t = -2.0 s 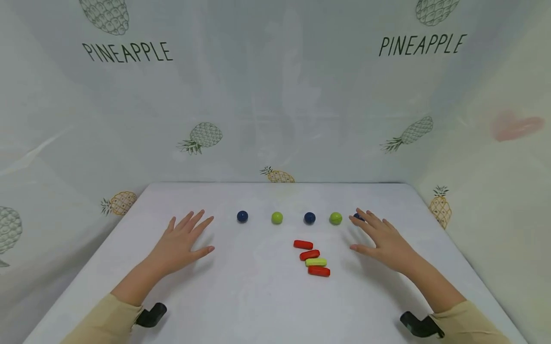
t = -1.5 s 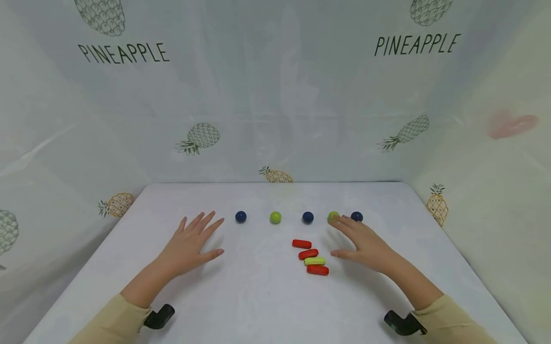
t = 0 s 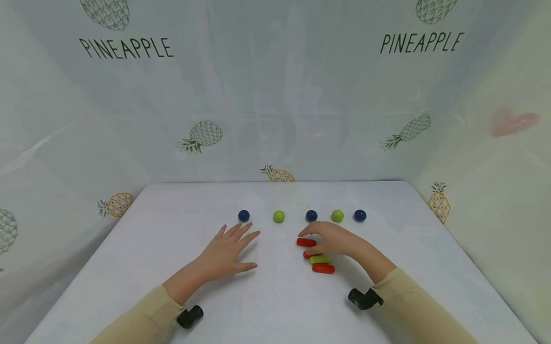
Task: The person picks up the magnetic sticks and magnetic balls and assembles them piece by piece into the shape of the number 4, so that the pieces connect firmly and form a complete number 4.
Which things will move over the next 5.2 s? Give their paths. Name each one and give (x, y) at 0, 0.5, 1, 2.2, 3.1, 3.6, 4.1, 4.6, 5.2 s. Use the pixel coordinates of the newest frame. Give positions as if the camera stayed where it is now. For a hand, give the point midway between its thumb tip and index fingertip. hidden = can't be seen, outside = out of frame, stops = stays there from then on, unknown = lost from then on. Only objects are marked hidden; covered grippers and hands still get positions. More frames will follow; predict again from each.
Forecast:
red magnetic stick: (307, 242) (307, 242) (306, 242) (302, 236) (280, 226) (263, 229) (253, 228) (248, 231) (246, 232)
left hand: (258, 252) (263, 253) (263, 252) (256, 241) (245, 223) (238, 223) (234, 223) stops
right hand: (304, 249) (305, 248) (305, 247) (299, 239) (276, 227) (258, 230) (249, 227) (245, 231) (243, 231)

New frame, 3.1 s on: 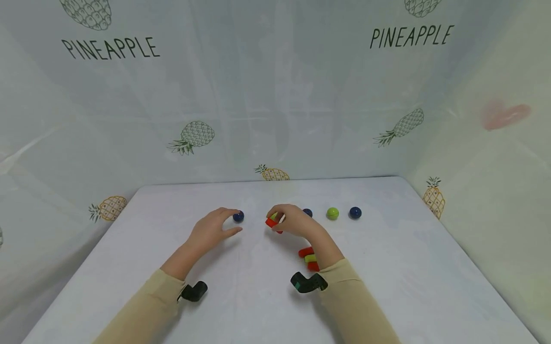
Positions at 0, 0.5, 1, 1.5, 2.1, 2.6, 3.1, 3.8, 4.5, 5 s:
red magnetic stick: (274, 226) (257, 229) (247, 228) (242, 232) stops
left hand: (239, 224) (232, 224) (228, 224) (228, 223) (229, 220) (230, 216) (234, 215) stops
right hand: (270, 227) (252, 230) (243, 227) (239, 231) stops

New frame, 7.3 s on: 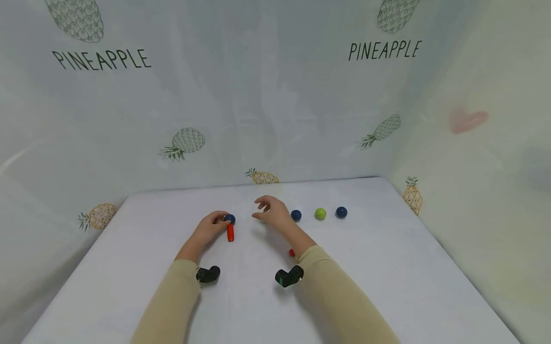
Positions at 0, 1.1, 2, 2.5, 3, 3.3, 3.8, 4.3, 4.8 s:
green magnetic ball: hidden (262, 221) (255, 224) (252, 229) (250, 231) stops
right hand: (253, 211) (259, 224) (251, 228) (249, 231) (246, 234) (245, 234) (243, 234) stops

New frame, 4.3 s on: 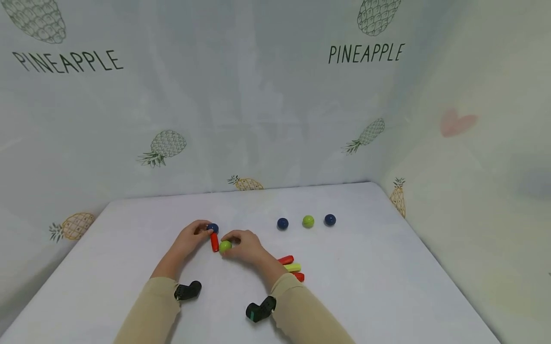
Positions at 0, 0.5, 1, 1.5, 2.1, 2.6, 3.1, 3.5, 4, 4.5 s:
red magnetic stick: (214, 242) (214, 242) (214, 242) (216, 241) (217, 241) (223, 237) stops
dark blue magnetic ball: (213, 228) (213, 228) (212, 228) (213, 228) (215, 229) (223, 224) stops
left hand: (210, 230) (210, 229) (209, 228) (210, 229) (211, 229) (216, 230) (219, 234) (220, 236) (221, 238) (222, 240)
right hand: (219, 251) (218, 253) (216, 256) (216, 257) (216, 257) (219, 255) (220, 253) (222, 252) (225, 247) (231, 233)

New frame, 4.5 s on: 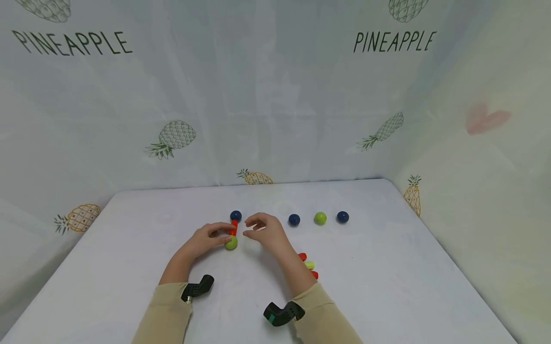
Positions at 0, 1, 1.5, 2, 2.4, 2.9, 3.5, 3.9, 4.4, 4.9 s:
red magnetic stick: (300, 257) (300, 257) (300, 257) (300, 257) (300, 257) (296, 259) (296, 259) (294, 258) (290, 252) (276, 244)
right hand: (244, 230) (270, 235) (285, 242) (296, 248) (297, 256) (297, 260) (297, 261) (297, 260) (289, 255) (275, 246)

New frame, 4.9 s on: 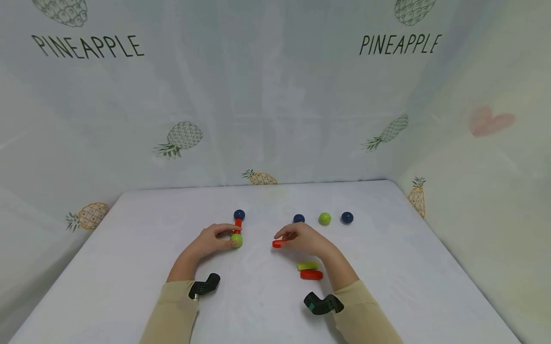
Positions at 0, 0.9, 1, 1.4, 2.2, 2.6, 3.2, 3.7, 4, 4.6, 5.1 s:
red magnetic stick: (282, 244) (265, 235) (263, 235) (258, 235) (250, 240) (251, 239) stops
right hand: (280, 245) (262, 239) (261, 237) (256, 238) (248, 243) (249, 241) (252, 238) (253, 235) (270, 218) (293, 216) (296, 222)

